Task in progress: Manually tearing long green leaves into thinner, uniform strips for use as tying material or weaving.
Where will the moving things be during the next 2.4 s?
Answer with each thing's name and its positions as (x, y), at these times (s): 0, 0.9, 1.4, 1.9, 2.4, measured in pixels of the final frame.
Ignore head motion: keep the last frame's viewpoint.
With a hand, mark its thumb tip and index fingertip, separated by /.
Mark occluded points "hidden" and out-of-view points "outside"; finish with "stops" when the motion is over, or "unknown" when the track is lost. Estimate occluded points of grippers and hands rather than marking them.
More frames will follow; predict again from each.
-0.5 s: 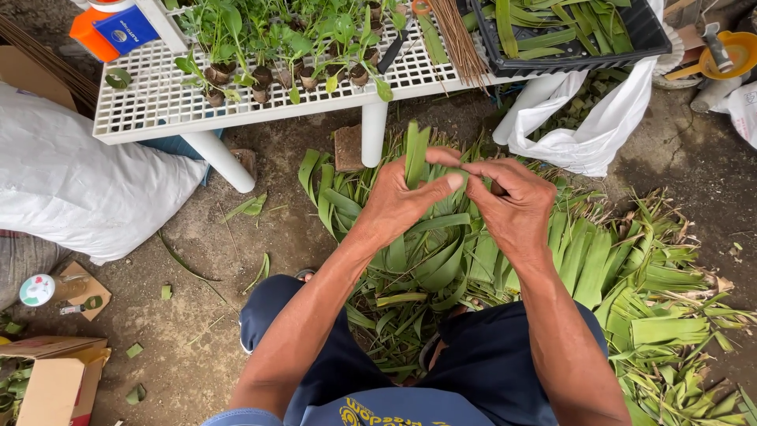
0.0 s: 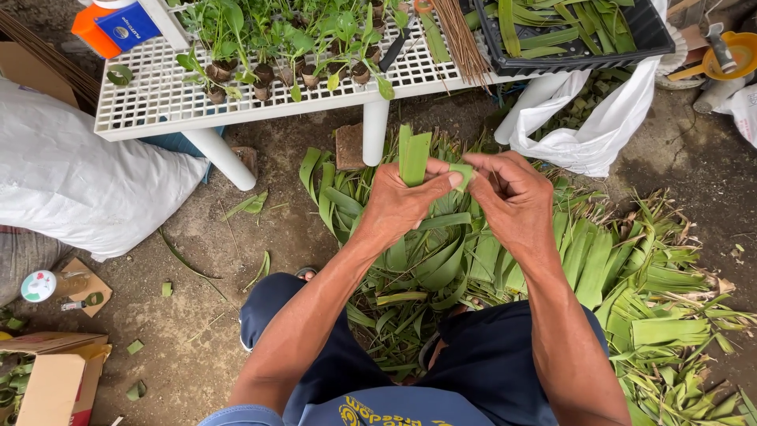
green leaf strips: (413, 157) (434, 176) (417, 152) (424, 157) (441, 161)
right hand: (472, 172)/(468, 158) (463, 177)/(456, 167) (479, 181)/(471, 175) (472, 183)/(467, 180) (468, 175)/(463, 171)

